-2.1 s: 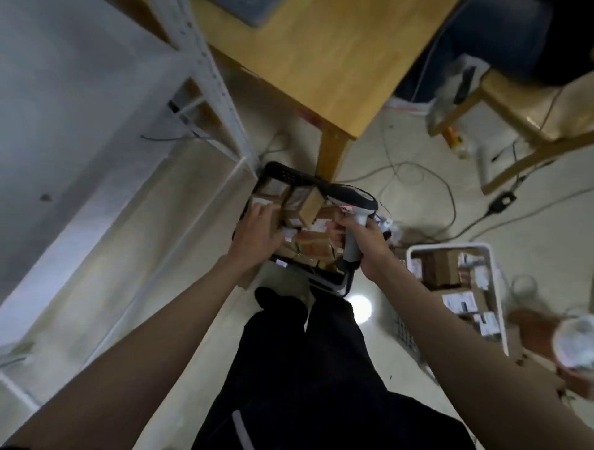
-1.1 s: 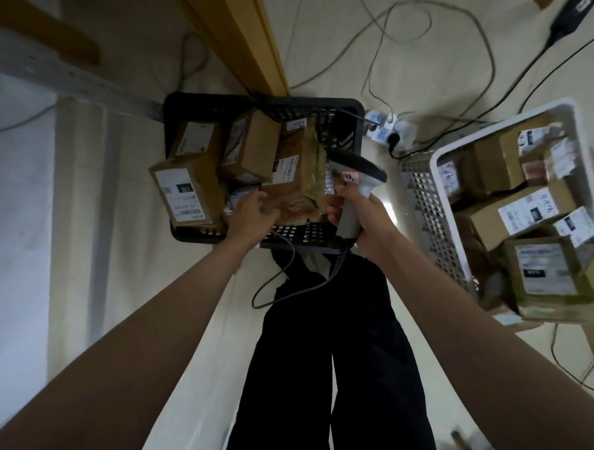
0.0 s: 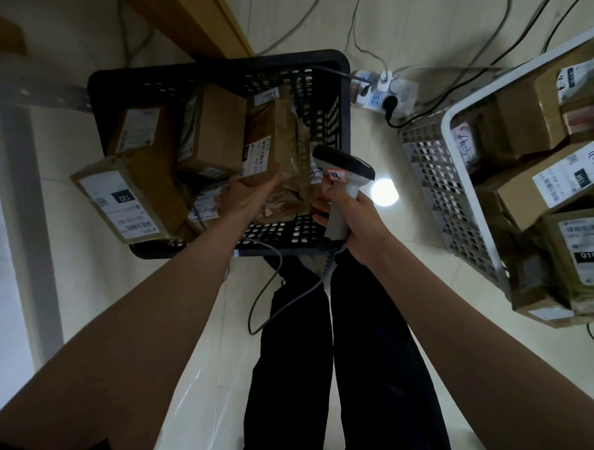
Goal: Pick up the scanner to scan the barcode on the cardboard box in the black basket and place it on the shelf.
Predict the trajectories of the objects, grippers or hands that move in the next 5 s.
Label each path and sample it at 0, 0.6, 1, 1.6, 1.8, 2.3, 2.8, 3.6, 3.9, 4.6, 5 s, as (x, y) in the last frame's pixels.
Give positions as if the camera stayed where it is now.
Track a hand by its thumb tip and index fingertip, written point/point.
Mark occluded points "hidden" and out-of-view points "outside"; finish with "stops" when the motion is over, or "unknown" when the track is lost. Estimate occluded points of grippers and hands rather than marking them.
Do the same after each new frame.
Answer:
left hand: (285, 168)/(241, 177) (293, 174)/(249, 178) (273, 184)/(220, 191) unknown
right hand: (323, 190)/(321, 192) (330, 189)/(327, 189) (311, 200)/(307, 188) unknown

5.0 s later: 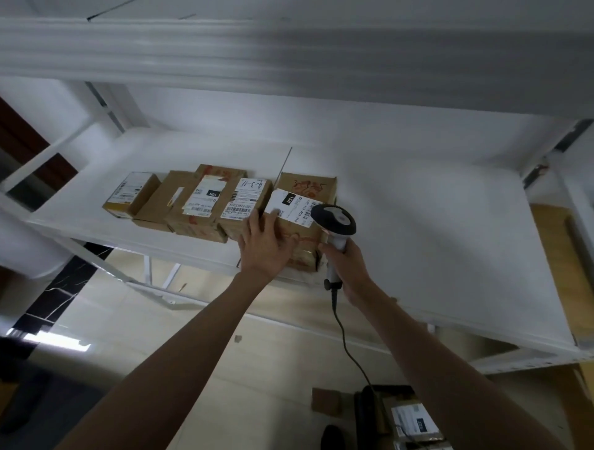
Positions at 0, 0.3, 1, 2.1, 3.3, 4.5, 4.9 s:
handheld barcode scanner: (334, 230) (380, 285) outside (442, 449) outside (341, 429) (433, 349)
large cardboard box with red writing: (300, 212) (297, 218) hidden hidden (288, 216) stops
taped cardboard box labeled 122: (416, 423) (416, 423) (416, 423) (417, 418) outside (228, 317) (336, 290)
left hand: (295, 235)/(276, 212) (326, 275)/(318, 253) outside (405, 418)/(404, 405) outside/(371, 438) (250, 346)/(189, 305) (319, 321)/(287, 272)
right hand: (321, 248)/(322, 241) (358, 300)/(362, 289) outside (421, 449)/(426, 442) outside outside (392, 381)/(402, 345)

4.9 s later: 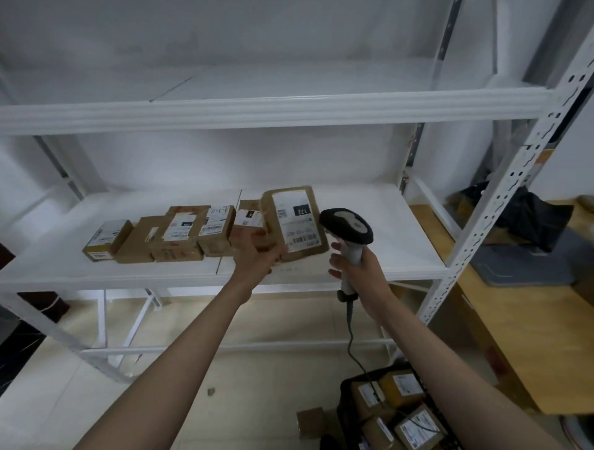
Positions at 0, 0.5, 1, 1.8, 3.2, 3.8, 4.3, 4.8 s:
handheld barcode scanner: (348, 238) (346, 225) (328, 228) (302, 228) (448, 428) (405, 447) outside outside
taped cardboard box labeled 122: (294, 223) (314, 226) (302, 233) (279, 229) hidden hidden hidden hidden
left hand: (289, 243)/(264, 230) (306, 228)/(299, 225) (294, 233)/(288, 219) (272, 242)/(264, 224) (389, 407)/(391, 402) (384, 425)/(377, 431) unknown
right hand: (333, 260)/(335, 245) (333, 238)/(333, 232) (315, 238)/(317, 235) (293, 244)/(293, 237) (427, 434)/(432, 432) (390, 449)/(394, 449) outside outside

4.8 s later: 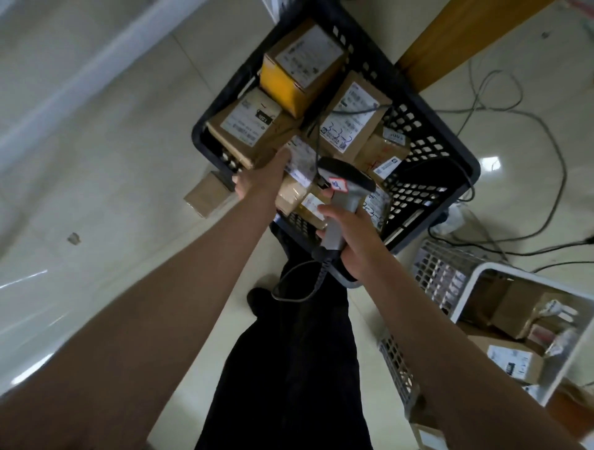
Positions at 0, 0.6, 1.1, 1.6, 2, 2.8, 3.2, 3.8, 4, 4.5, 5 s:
handheld barcode scanner: (345, 189) hidden hidden hidden hidden hidden hidden hidden hidden hidden (548, 262)
small cardboard box with blue-marked label: (293, 171) outside hidden hidden hidden hidden hidden hidden hidden hidden hidden

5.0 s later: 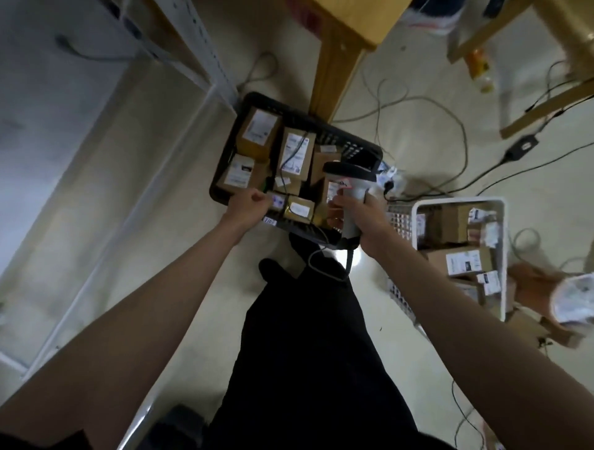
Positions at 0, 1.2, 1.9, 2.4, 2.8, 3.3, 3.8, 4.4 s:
handheld barcode scanner: (351, 186) (262, 183) (287, 192) (209, 122) hidden hidden hidden hidden
cardboard box labeled 158: (242, 174) (246, 177) (249, 198) (133, 150) outside hidden hidden hidden
left hand: (270, 197)/(271, 201) (243, 192)/(230, 188) (231, 201)/(221, 205) (122, 212)/(88, 187) outside unknown
right hand: (336, 203)/(336, 200) (252, 192)/(254, 191) (275, 207)/(275, 200) (199, 164)/(196, 149) outside unknown

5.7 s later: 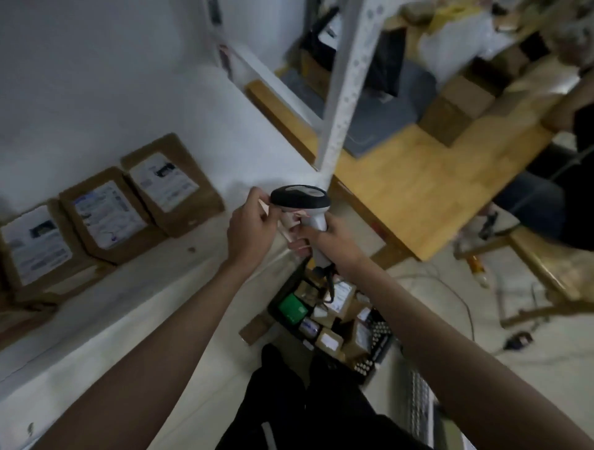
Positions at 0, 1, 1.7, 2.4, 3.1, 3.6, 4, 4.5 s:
handheld barcode scanner: (304, 207) (414, 352) (372, 336) (365, 323) (443, 336) (421, 268) (359, 223) (289, 210)
cardboard box marked 3-3-2: (339, 296) (339, 296) (341, 297) (346, 306) (404, 306) (360, 251) (248, 218) (116, 178)
left hand: (274, 206)/(269, 206) (364, 329)/(362, 332) (340, 311)/(328, 298) (336, 312)/(328, 309) (389, 323)/(373, 297) (350, 300)/(323, 241) (266, 286)/(179, 205) (194, 261)/(0, 178)
right hand: (297, 231)/(298, 223) (402, 355)/(401, 352) (363, 332)/(362, 333) (355, 321)/(356, 320) (428, 333)/(424, 327) (400, 283)/(397, 271) (333, 259)/(326, 232) (281, 257)/(266, 239)

